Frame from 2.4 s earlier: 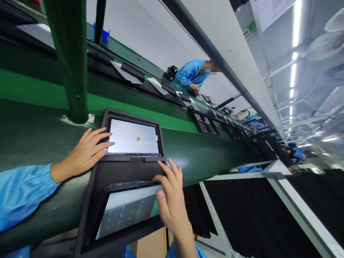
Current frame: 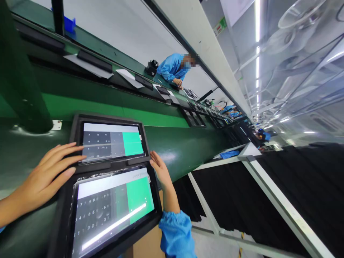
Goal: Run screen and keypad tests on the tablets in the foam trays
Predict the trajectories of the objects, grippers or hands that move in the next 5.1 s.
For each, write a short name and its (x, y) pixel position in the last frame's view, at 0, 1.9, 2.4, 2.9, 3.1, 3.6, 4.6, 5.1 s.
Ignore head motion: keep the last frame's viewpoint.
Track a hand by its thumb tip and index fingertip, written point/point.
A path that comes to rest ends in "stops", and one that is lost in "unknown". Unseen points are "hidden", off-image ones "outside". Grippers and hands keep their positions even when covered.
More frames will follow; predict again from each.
black foam tray with two tablets: (110, 171) (113, 120) (113, 134) (113, 154) (116, 165) (113, 167) stops
left hand: (70, 169)/(85, 157) (99, 125)/(97, 114) unknown

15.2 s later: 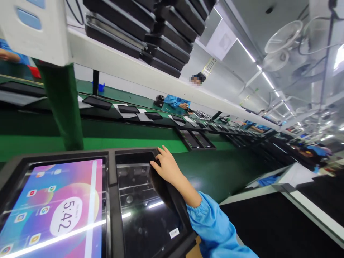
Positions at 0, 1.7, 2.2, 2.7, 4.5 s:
black foam tray with two tablets: (112, 204) (114, 189) (118, 200) (112, 209) (122, 195)
right hand: (151, 162)/(155, 161) (173, 206)/(155, 196) (138, 160)/(138, 162) (138, 156)/(135, 154) (154, 155)/(154, 140)

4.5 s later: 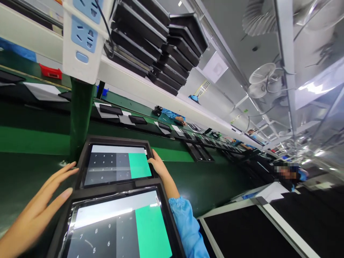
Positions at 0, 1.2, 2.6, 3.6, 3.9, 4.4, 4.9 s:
black foam tray with two tablets: (117, 190) (119, 187) (111, 192) (113, 192) (114, 191) (109, 192) (113, 189)
left hand: (67, 188)/(75, 169) (104, 167)/(105, 155) unknown
right hand: (148, 158)/(150, 145) (146, 159)/(152, 147) (153, 187)/(156, 169) (158, 231)/(166, 192) (160, 222)/(166, 191) (157, 227)/(165, 192) (160, 221)/(166, 190)

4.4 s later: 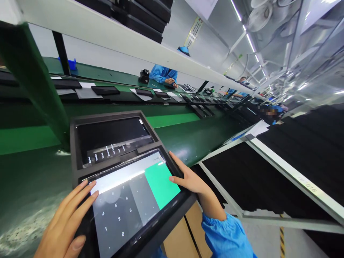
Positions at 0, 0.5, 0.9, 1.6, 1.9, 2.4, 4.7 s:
black foam tray with two tablets: (119, 165) (123, 161) (122, 159) (122, 159) (122, 159) (122, 159) (184, 141)
left hand: (82, 232)/(95, 194) (77, 222)/(93, 188) (77, 162)/(97, 150) (76, 153)/(81, 140) (77, 154)/(89, 149) (76, 155)/(84, 142) unknown
right hand: (169, 178)/(170, 151) (170, 174)/(171, 150) (128, 241)/(121, 226) (114, 249)/(117, 232) (117, 237)/(119, 234) (115, 248)/(101, 241) (205, 152)/(204, 153)

